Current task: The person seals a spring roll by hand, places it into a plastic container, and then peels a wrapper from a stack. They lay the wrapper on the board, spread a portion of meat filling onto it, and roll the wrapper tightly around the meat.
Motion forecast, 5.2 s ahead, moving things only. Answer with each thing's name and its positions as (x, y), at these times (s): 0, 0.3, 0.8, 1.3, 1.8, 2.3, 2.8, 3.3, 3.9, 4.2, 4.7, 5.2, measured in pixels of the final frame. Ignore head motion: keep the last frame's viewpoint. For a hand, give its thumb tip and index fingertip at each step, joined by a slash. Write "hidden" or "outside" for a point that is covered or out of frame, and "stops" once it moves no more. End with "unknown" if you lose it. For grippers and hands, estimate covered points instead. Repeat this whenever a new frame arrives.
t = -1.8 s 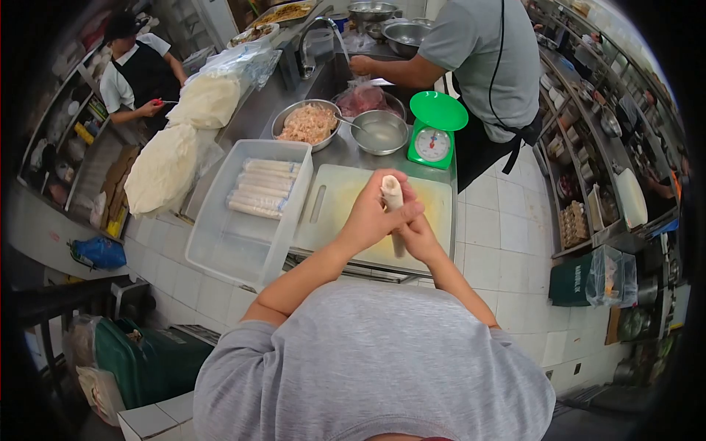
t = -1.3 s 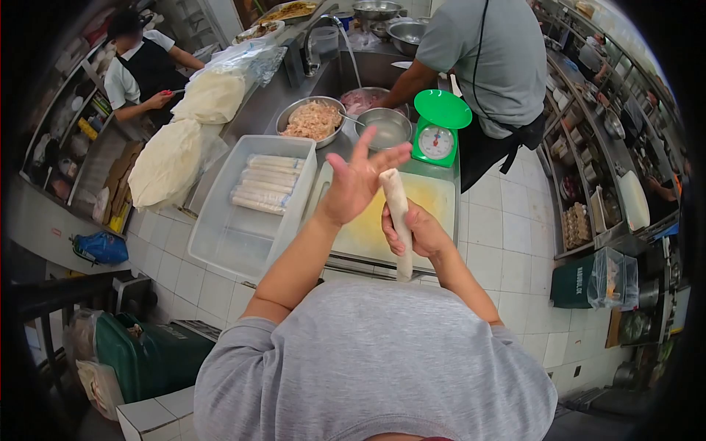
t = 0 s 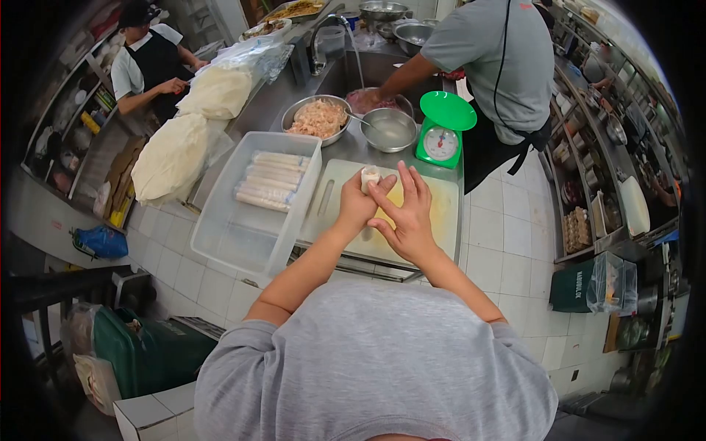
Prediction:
hand-rolled spring roll: (368, 201) (369, 204) (386, 222) (382, 232) (391, 217) (395, 217) (380, 169) (391, 174) (385, 174) stops
left hand: (391, 176)/(383, 182) (394, 181)/(379, 192) (409, 203)/(402, 208) (415, 226)/(407, 227) (410, 220)/(400, 214) (409, 208)/(403, 212) (308, 131)/(319, 126) (174, 122)/(177, 116) (157, 146)/(146, 150) (160, 140)/(147, 147) (164, 170)/(155, 158) (139, 175)/(131, 173)
right hand: (371, 220)/(373, 187) (369, 217)/(375, 182) (432, 201)/(407, 189) (406, 222)/(401, 214) (395, 237)/(397, 220) (395, 223)/(394, 214) (397, 186)/(400, 170) (362, 178)/(365, 165) (361, 171)/(356, 166) (356, 170)/(357, 171) (323, 148)/(325, 137) (163, 171)/(158, 155)

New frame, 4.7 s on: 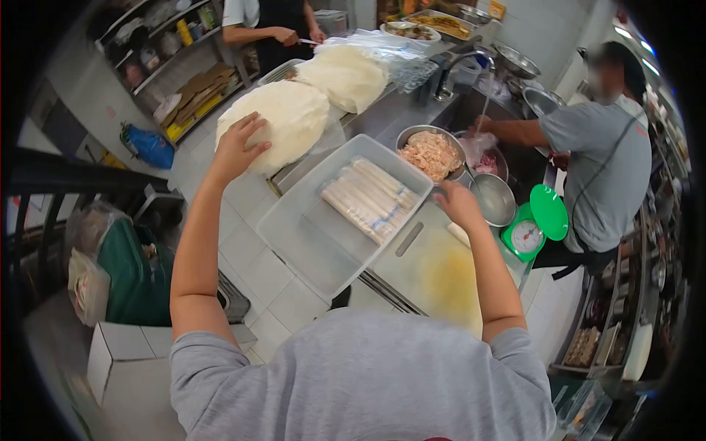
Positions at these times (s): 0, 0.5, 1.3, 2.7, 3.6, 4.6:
thin round wrapper: (276, 125) (263, 122) (311, 57) (342, 114) (319, 126) (316, 23)
left hand: (265, 140)/(258, 120) (230, 128)/(219, 118) (217, 133)/(214, 114) (222, 145)/(226, 126) (222, 158)/(214, 138) (212, 136)/(208, 121)
right hand: (437, 199)/(442, 188) (268, 147)/(268, 125) (330, 27)/(324, 26) (377, 96)/(381, 84) (349, 82)/(333, 83) outside

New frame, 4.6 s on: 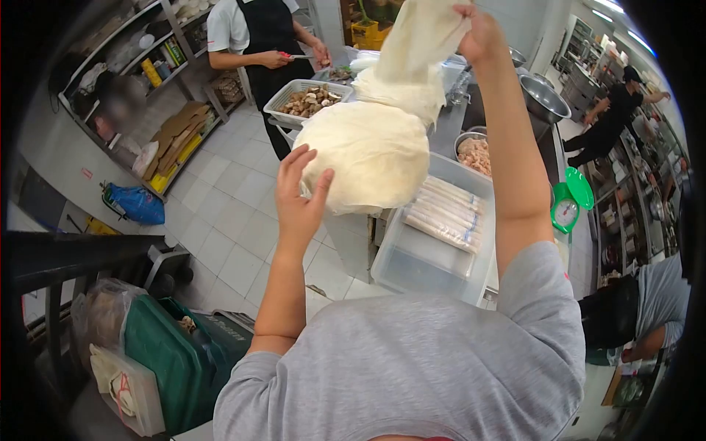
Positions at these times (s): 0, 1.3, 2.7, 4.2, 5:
thin round wrapper: (419, 39) (399, 88) (399, 88) hidden hidden
thin round wrapper: hidden (359, 151) (385, 175) (395, 63) (415, 92)
thin round wrapper: hidden hidden (390, 188) (345, 211) (565, 223)
left hand: (332, 174)/(317, 153) (317, 179)/(319, 167) (388, 174)/(384, 169) (379, 147)/(370, 153) (588, 207)/(583, 205)
right hand: (454, 12)/(441, 5) (336, 187)/(343, 165) (403, 179)/(397, 169) (443, 68)/(442, 62) (588, 228)/(582, 201)

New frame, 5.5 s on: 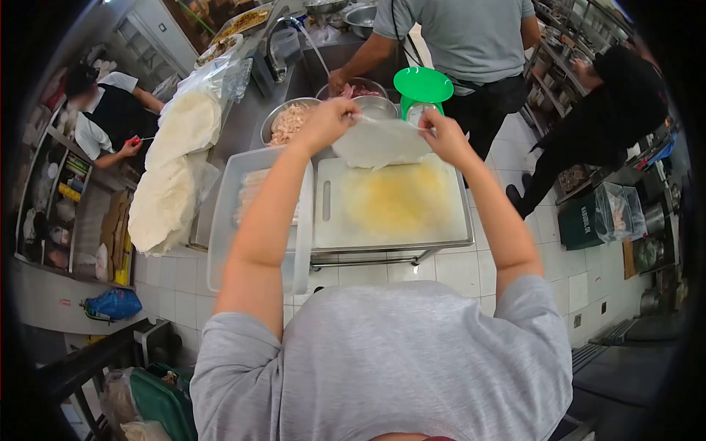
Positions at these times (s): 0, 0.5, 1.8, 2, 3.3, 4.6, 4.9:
hand-rolled spring roll: (381, 159) (381, 159) (381, 159) (381, 159) (381, 159) (384, 157) (370, 170)
thin round wrapper: (382, 142) (387, 207) (390, 219) stops
left hand: (354, 125)/(354, 118) (371, 239)/(376, 237) (348, 226)/(339, 212) (348, 226)/(340, 213) (340, 229)/(336, 212) stops
right hand: (421, 135)/(423, 129) (431, 229)/(426, 225) (354, 139)/(374, 136) (356, 127)/(368, 127) (362, 137)/(374, 135) (379, 165)/(377, 154) (359, 179)/(353, 168)

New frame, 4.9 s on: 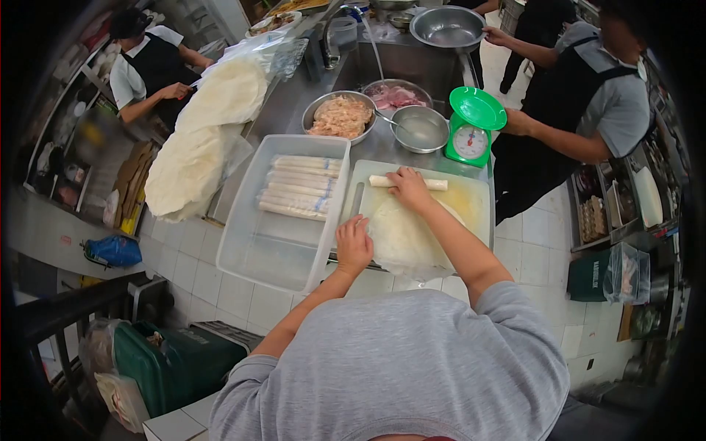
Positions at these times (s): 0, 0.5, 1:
hand-rolled spring roll: (408, 183) (394, 178) (394, 178)
right hand: (395, 189)/(391, 176) (339, 128)/(341, 106) (338, 130)/(335, 119)

